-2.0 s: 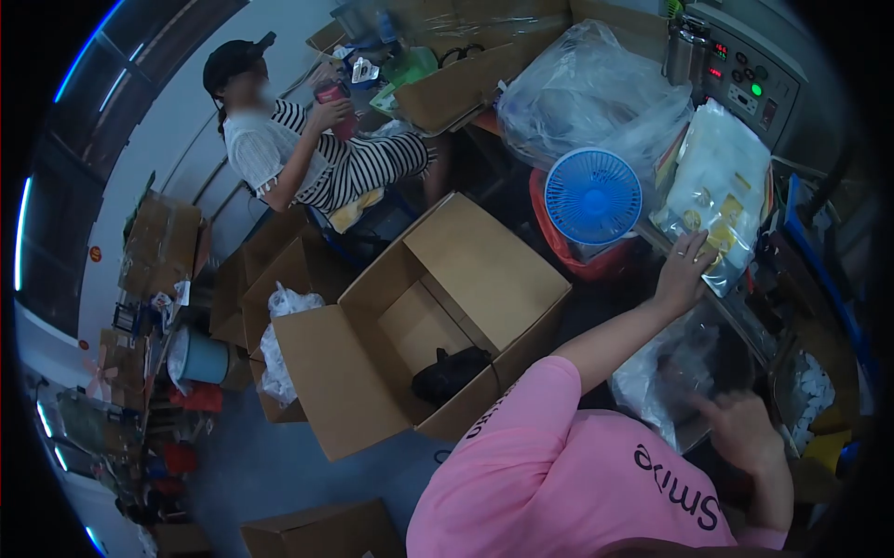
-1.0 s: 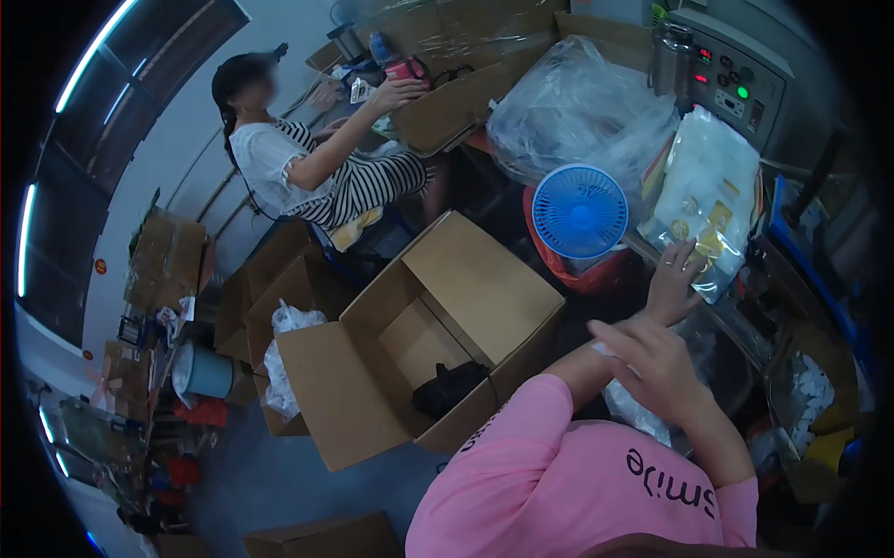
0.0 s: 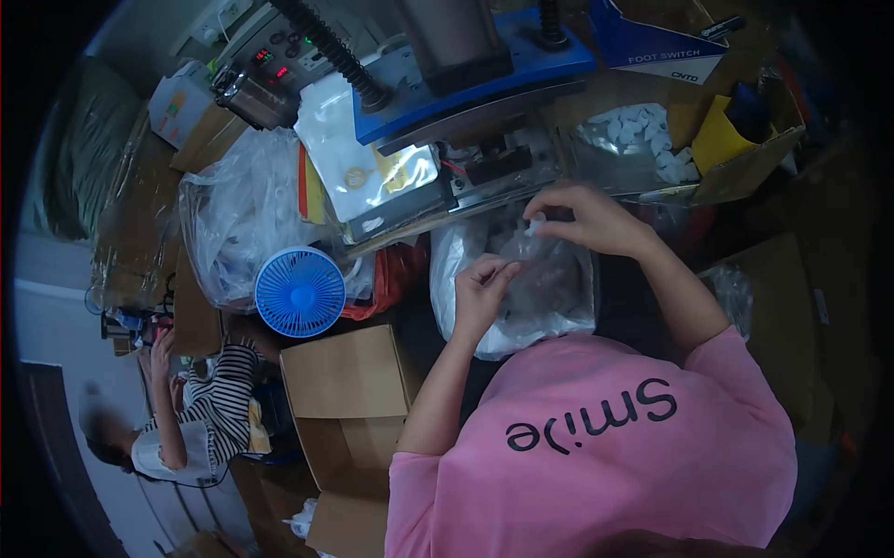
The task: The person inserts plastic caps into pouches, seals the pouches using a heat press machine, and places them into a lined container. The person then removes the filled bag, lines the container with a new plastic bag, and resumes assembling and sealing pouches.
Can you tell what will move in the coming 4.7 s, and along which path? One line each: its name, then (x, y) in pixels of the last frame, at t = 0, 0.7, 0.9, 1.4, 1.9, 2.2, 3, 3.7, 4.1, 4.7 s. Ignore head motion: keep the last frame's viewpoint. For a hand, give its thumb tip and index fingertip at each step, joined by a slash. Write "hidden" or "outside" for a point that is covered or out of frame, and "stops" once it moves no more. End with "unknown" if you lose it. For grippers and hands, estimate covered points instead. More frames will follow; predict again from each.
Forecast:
clear printed pouch: (538, 272) (511, 225) (476, 205) (476, 205) hidden hidden hidden hidden hidden hidden
clear printed pouch: (363, 151) (363, 151) (363, 151) (354, 151) (508, 221) (531, 255) (514, 208) (491, 205) hidden hidden
white plastic spout cap: hidden hidden hidden hidden (596, 171) (540, 231) (487, 152) hidden hidden hidden
left hand: (511, 265)/(510, 267) (493, 184)/(500, 190) (451, 175)/(440, 173) (401, 212)/(394, 202) (487, 249)/(485, 251) (515, 269)/(509, 267) (487, 195)/(500, 201) (432, 215)/(389, 189) unknown
right hand: (541, 229)/(534, 213) (625, 144)/(623, 125) (613, 144)/(610, 125) (599, 140)/(598, 128) (595, 144)/(591, 140) (541, 229)/(540, 221) (613, 163)/(609, 145) (620, 131)/(619, 115) (622, 145)/(616, 135) (602, 134)/(600, 119)

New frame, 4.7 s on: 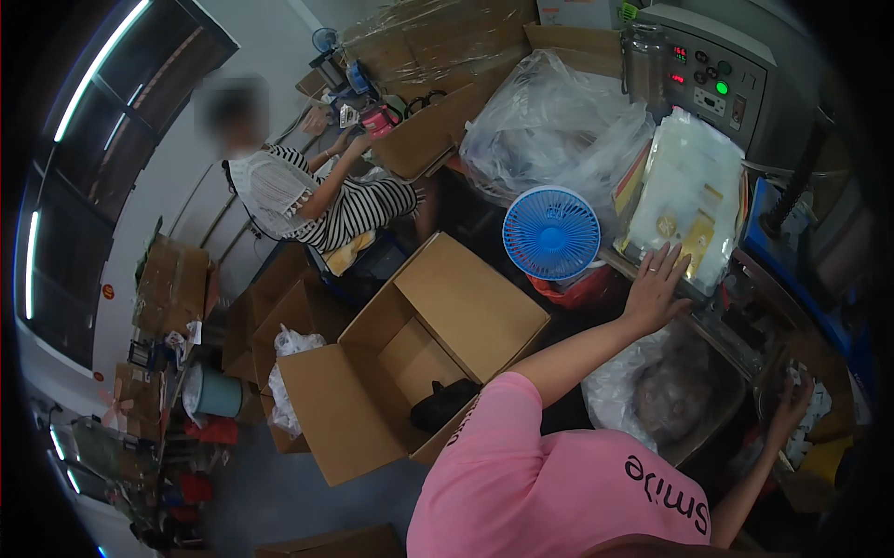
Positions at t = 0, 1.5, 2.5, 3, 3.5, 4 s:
clear printed pouch: (686, 198) (695, 401) (732, 336) hidden hidden hidden
clear printed pouch: hidden (696, 208) (690, 200) (724, 361) (716, 405) (698, 399)
white plastic spout cap: (793, 374) (729, 377) hidden hidden hidden hidden
white plastic spout cap: hidden hidden hidden (778, 389) (748, 385) (725, 386)
left hand: (687, 305)/(685, 256) (686, 387)/(678, 393) (679, 312)/(688, 269) (700, 349)/(704, 346) (694, 378)/(692, 376) (690, 375)/(692, 374)
right hand: (794, 379)/(801, 368) (727, 392)/(741, 360) (789, 385)/(797, 370) (779, 398)/(787, 386) (748, 393)/(752, 381) (726, 389)/(730, 383)

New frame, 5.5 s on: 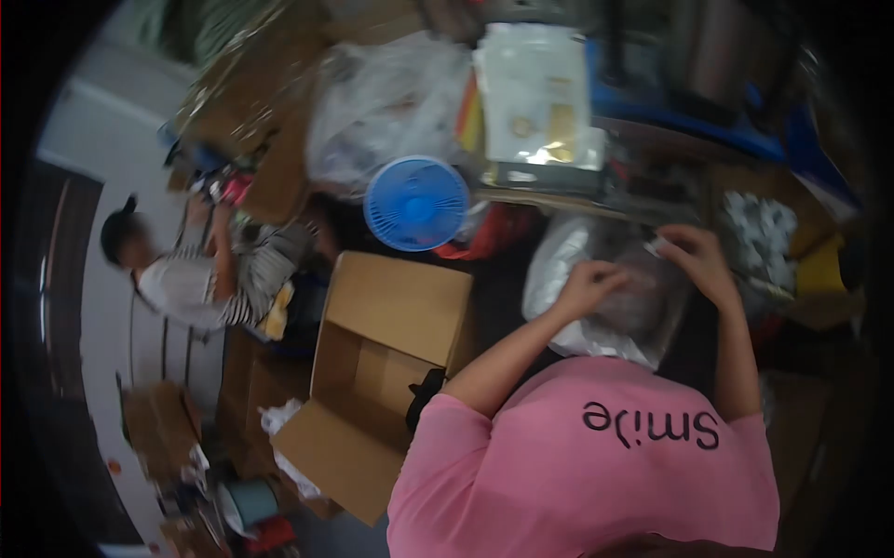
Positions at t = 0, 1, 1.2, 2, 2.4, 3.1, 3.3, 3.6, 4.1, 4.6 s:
clear printed pouch: (643, 283) (646, 226) (646, 226) hidden hidden hidden hidden hidden hidden hidden
clear printed pouch: (538, 100) (532, 105) (542, 178) (657, 250) (656, 231) hidden hidden hidden hidden hidden
clear printed pouch: hidden hidden (534, 97) (534, 97) (534, 97) (645, 287) (644, 273) (659, 252) (652, 239) hidden
clear printed pouch: hidden hidden hidden hidden hidden (553, 106) (553, 106) (553, 106) (545, 119) (659, 280)
white plastic spout cap: hidden hidden hidden hidden hidden (666, 251) (666, 205) hidden hidden hidden
white plastic spout cap: hidden hidden hidden hidden hidden hidden hidden hidden (737, 211) (669, 240)
left hand: (622, 278)/(622, 281) (581, 207)/(572, 169) (565, 201)/(559, 187) (646, 205)/(644, 214) (594, 174)/(576, 148) (626, 271)/(626, 269) (636, 237)/(635, 242) (646, 198)/(648, 211) (551, 200)/(550, 186) (638, 267)/(633, 269)
right hand: (665, 251)/(659, 233) (739, 227)/(736, 217) (748, 232)/(746, 220) (747, 221)/(754, 209) (742, 230)/(748, 220) (676, 258)/(668, 245) (695, 230)/(692, 210) (742, 213)/(747, 202) (738, 224)/(736, 209) (671, 254)/(667, 240)

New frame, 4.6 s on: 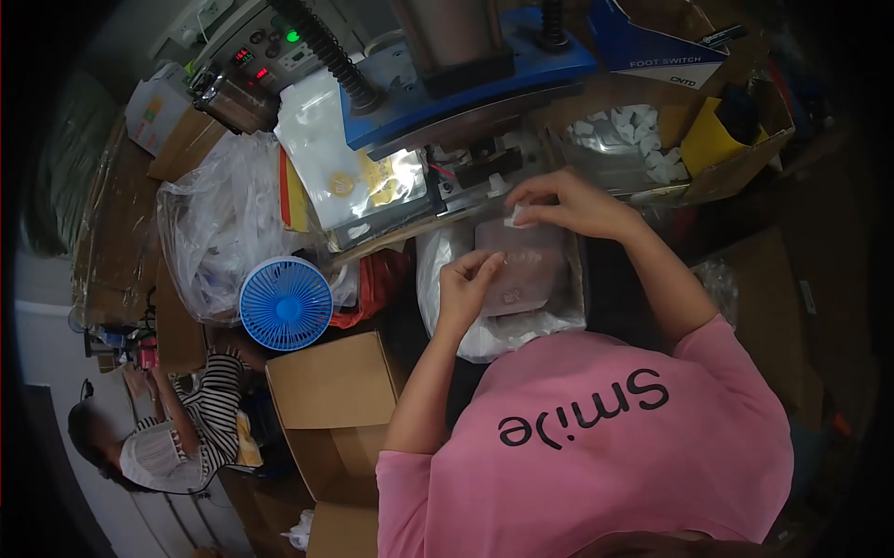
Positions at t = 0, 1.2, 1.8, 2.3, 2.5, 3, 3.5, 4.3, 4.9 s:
clear printed pouch: (520, 265) (485, 194) hidden hidden hidden hidden hidden hidden hidden
clear printed pouch: (346, 153) (505, 258) (515, 226) (509, 213) (509, 213) hidden hidden hidden hidden
clear printed pouch: hidden (339, 151) (339, 151) (345, 166) (436, 209) (519, 255) (498, 222) (517, 235) hidden
clear printed pouch: hidden hidden hidden hidden (341, 150) (341, 150) (341, 150) (293, 212) hidden
clear printed pouch: hidden hidden hidden hidden hidden hidden hidden (340, 146) (350, 168)
white plastic spout cap: (515, 216) (487, 161) hidden hidden hidden hidden hidden hidden hidden
white plastic spout cap: hidden hidden hidden hidden (584, 140) (499, 185) hidden hidden hidden
left hand: (502, 257)/(500, 259) (472, 257)/(469, 257) (480, 181)/(491, 194) (389, 237)/(375, 223) (429, 239)/(431, 236) (492, 240)/(494, 238) (455, 189)/(455, 189) (261, 250)/(262, 252) (389, 214)/(384, 203)
right hand: (524, 229)/(515, 216) (524, 209)/(521, 185) (628, 136)/(633, 120) (604, 142)/(601, 130) (593, 150)/(586, 136) (527, 201)/(513, 173) (582, 154)/(580, 140) (559, 173)/(559, 158) (510, 256)/(494, 234)

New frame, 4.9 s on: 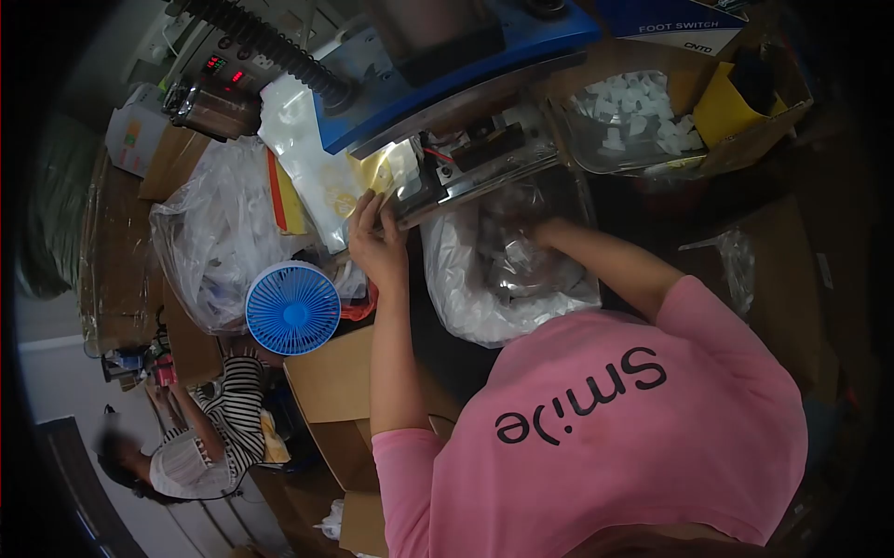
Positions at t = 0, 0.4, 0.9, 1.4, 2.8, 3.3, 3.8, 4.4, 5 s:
clear printed pouch: (338, 165) (414, 210) (523, 241) (515, 214) hidden hidden hidden hidden hidden
clear printed pouch: hidden (332, 163) (332, 163) (332, 163) (514, 216) (511, 205) hidden hidden hidden
clear printed pouch: hidden hidden hidden hidden (323, 148) (388, 208) (528, 259) (496, 211) (496, 211)
clear printed pouch: hidden hidden hidden hidden hidden (314, 153) (314, 153) (314, 153) (286, 198)
white plastic spout cap: hidden (546, 213) (514, 180) hidden hidden hidden hidden hidden hidden
white plastic spout cap: hidden hidden hidden hidden hidden (598, 110) (518, 206) hidden hidden
left hand: (386, 208)/(380, 196) (415, 235)/(415, 236) (501, 238)/(503, 240) (465, 177)/(473, 184) (469, 177)/(475, 184) (393, 233)/(395, 232) (513, 248)/(515, 246) (449, 172)/(448, 174) (406, 224)/(373, 204)
right hand: (520, 234)/(501, 212) (554, 225)/(542, 213) (527, 198)/(516, 176) (606, 144)/(603, 126) (631, 123)/(636, 113) (615, 124)/(609, 111) (531, 224)/(510, 204) (595, 119)/(587, 106) (541, 249)/(516, 222)

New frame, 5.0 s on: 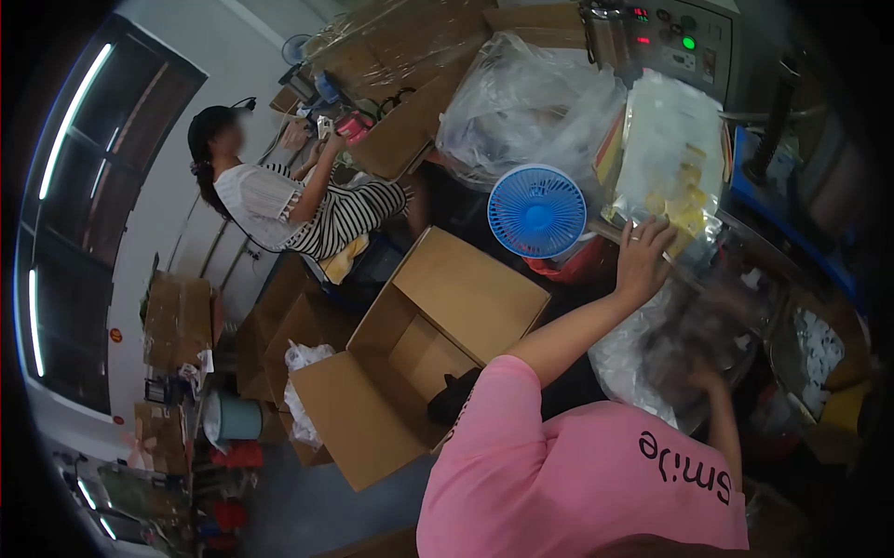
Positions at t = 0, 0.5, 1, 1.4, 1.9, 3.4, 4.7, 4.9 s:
clear printed pouch: (670, 167) (663, 166) (714, 342) (709, 369) (704, 361) (731, 295) hidden hidden
clear printed pouch: hidden hidden (670, 158) (670, 158) (670, 158) (650, 230) (713, 355) (722, 342)
white plastic spout cap: hidden hidden (755, 363) (737, 353) (731, 343) hidden hidden hidden
white plastic spout cap: hidden hidden hidden hidden hidden hidden (750, 322) (760, 279)
left hand: (668, 263)/(672, 229) (671, 246)/(674, 231) (698, 336)/(693, 333) (697, 361)/(693, 360) (691, 351)/(687, 356) (669, 254)/(670, 243) (703, 344)/(699, 348) (731, 310)/(724, 322)
right hand: (681, 371)/(687, 337) (674, 396)/(675, 372) (752, 368)/(756, 353) (737, 356)/(738, 342) (732, 351)/(739, 322) (818, 352)/(825, 342) (745, 333)/(746, 315) (792, 328)/(804, 309)

